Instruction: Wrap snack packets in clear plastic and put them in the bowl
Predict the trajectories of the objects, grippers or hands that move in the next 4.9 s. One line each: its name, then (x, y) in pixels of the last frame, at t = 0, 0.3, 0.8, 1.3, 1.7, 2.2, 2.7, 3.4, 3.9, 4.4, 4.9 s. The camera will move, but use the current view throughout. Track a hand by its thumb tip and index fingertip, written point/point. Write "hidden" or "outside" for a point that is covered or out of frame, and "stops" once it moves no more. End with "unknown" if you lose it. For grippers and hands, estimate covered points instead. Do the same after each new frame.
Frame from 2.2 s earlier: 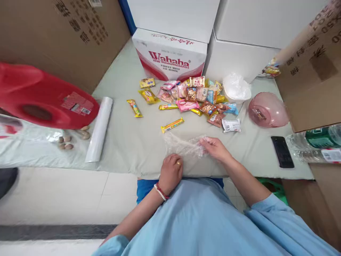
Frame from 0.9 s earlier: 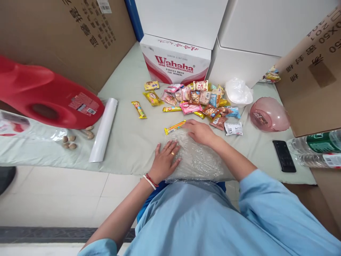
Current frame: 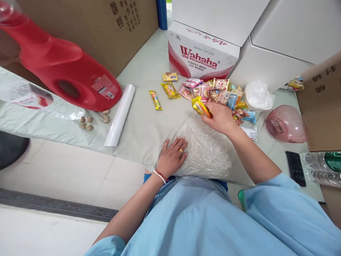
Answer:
long yellow snack bar: (200, 107) (196, 145) (203, 151) (203, 151) (203, 151) (203, 151) (197, 153) (193, 150) (197, 152) stops
long yellow snack bar: (203, 107) (195, 143) (201, 146) (201, 146) (201, 146) (201, 146) (195, 148) (193, 146) (197, 147) stops
long yellow snack bar: (213, 113) (213, 113) (213, 113) (214, 113) (216, 118) (195, 142) (192, 142) (192, 143) (197, 144) stops
left hand: (186, 153)/(189, 143) (185, 151)/(188, 140) (184, 150)/(188, 139) (179, 151)/(182, 141) (190, 151)/(193, 141) (179, 154)/(181, 144) (179, 156)/(181, 148) (179, 156)/(182, 147) (179, 180)/(186, 172) (176, 169)/(181, 159) (172, 147)/(173, 150)
right hand: (202, 116)/(202, 112) (202, 151)/(199, 143) (203, 137)/(203, 130) (221, 114)/(218, 112) (224, 122)/(222, 120) (204, 154)/(200, 143) (198, 156)/(196, 142) (198, 153)/(198, 144) (212, 150)/(209, 145) (218, 174)/(216, 175) (220, 145)/(217, 145)

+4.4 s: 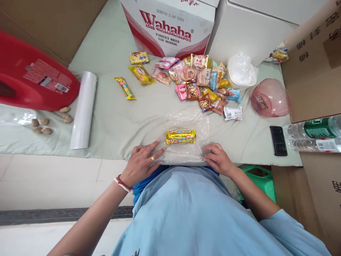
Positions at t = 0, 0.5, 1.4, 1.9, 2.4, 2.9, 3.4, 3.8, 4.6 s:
clear plastic sheet: (182, 142) (179, 135) (179, 132) (180, 132) (170, 132) (182, 128) (182, 127) (170, 124) (176, 125)
long yellow snack bar: (181, 141) (181, 141) (182, 138) (184, 135) (169, 132) (179, 127) (179, 129) (171, 125) (177, 125)
long yellow snack bar: (181, 136) (181, 136) (183, 135) (184, 131) (169, 130) (180, 126) (179, 126) (171, 123) (177, 122)
long yellow snack bar: (181, 132) (181, 132) (183, 132) (183, 129) (169, 128) (179, 124) (179, 123) (170, 121) (177, 120)
left hand: (160, 160)/(165, 151) (152, 139)/(155, 142) (172, 136)/(176, 130) (170, 131)/(173, 129) (151, 120)/(157, 122) (173, 131)/(176, 128) (178, 137)/(181, 130) (180, 139)/(183, 132) (176, 129)/(175, 123)
right hand: (204, 159)/(203, 160) (202, 130)/(200, 131) (169, 110)/(169, 112) (167, 115)/(173, 123) (174, 139)/(164, 137) (173, 142)/(170, 140) (198, 126)/(197, 126) (180, 126)/(178, 127) (182, 125)/(177, 127)

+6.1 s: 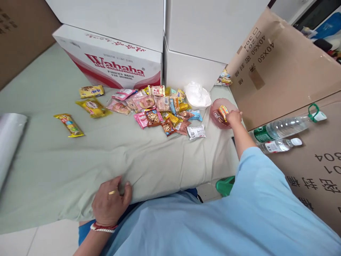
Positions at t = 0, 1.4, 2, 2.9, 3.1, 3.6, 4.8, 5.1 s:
clear plastic sheet: hidden (209, 83) (152, 163) (147, 164) (145, 165) (142, 166) (143, 164) (145, 166)
left hand: (127, 181)/(123, 177) (122, 184)/(124, 182) (141, 168)/(137, 167) (129, 173)/(127, 174) (122, 174)/(119, 177) (111, 178)/(110, 180) (112, 155)/(124, 160) (133, 155)/(127, 154)
right hand: (226, 112)/(227, 113) (216, 81)/(215, 82) (159, 159)/(166, 156) (156, 168)/(162, 167) (171, 157)/(177, 156) (161, 160)/(163, 158) (154, 149)/(149, 149) (167, 168)/(158, 169)

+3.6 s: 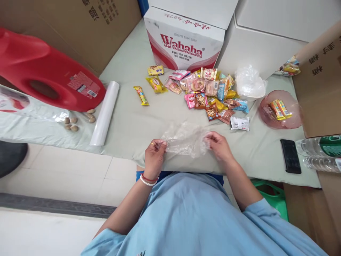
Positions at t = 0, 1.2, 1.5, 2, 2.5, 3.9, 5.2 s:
clear plastic sheet: (185, 140) (187, 139) (188, 141) (190, 142) (192, 141) (178, 148) (178, 148)
brown snack packet: (212, 112) (212, 112) (212, 112) (212, 112) (212, 112) (184, 140) (184, 138)
brown snack packet: (201, 100) (201, 100) (201, 100) (201, 100) (201, 100) (201, 100) (184, 135)
left hand: (166, 142)/(163, 143) (170, 124)/(174, 131) (182, 129)/(176, 127) (167, 128)/(171, 123) (176, 131)/(181, 132) (171, 147)/(172, 132) (168, 147)/(167, 132)
right hand: (203, 139)/(204, 138) (201, 128)/(196, 127) (209, 148)/(202, 146) (220, 164)/(213, 160) (179, 167)/(173, 170) (190, 139)/(191, 130) (189, 144)/(183, 135)

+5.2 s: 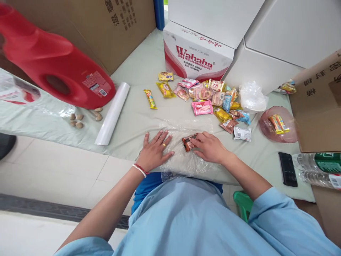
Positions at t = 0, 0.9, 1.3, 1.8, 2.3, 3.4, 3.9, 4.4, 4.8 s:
clear plastic sheet: (184, 153) (184, 153) (184, 153) (186, 148) (185, 137) (174, 134) (179, 141) (199, 141) (194, 145)
brown snack packet: (189, 144) (183, 145) (187, 144) (187, 144) (187, 144) (185, 144) (181, 142) (187, 144) (192, 145)
brown snack packet: (190, 141) (183, 143) (187, 142) (187, 141) (187, 141) (185, 142) (181, 140) (187, 142) (192, 143)
left hand: (173, 151)/(173, 136) (173, 151)/(174, 136) (163, 154)/(163, 139) (165, 170)/(170, 169) (163, 133)/(161, 132) (183, 144)/(185, 146) (160, 126)/(159, 124) (183, 140)/(186, 142) (186, 148)/(191, 140)
right hand: (194, 150)/(190, 140) (187, 150)/(182, 136) (192, 149)/(188, 134) (213, 162)/(209, 165) (208, 138)/(208, 140) (189, 144)/(186, 144) (185, 150)/(175, 147) (187, 153)/(178, 152) (201, 136)/(202, 133)

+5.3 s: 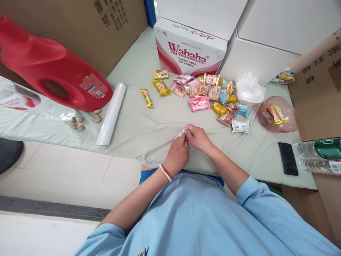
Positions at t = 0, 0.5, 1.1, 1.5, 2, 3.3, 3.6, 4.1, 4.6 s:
clear plastic sheet: (182, 134) (188, 138) (196, 137) (230, 122) hidden hidden (273, 106) stops
brown snack packet: (190, 139) (189, 139) (197, 137) (230, 123) hidden hidden (273, 107) stops
brown snack packet: (190, 138) (189, 137) (196, 135) (231, 121) hidden hidden (273, 105) stops
clear plastic sheet: hidden hidden hidden hidden hidden hidden (207, 146) (198, 143) (200, 143)
left hand: (186, 147)/(191, 141) (184, 136)/(183, 136) (201, 161)/(203, 163) (195, 160)/(201, 160) (182, 153)/(186, 152) (181, 152)/(184, 152) (193, 138)/(197, 142) (199, 142)/(194, 144) (190, 146)/(186, 146)
right hand: (188, 133)/(186, 134) (191, 135)/(187, 133) (202, 137)/(200, 133) (236, 125)/(234, 121) unknown

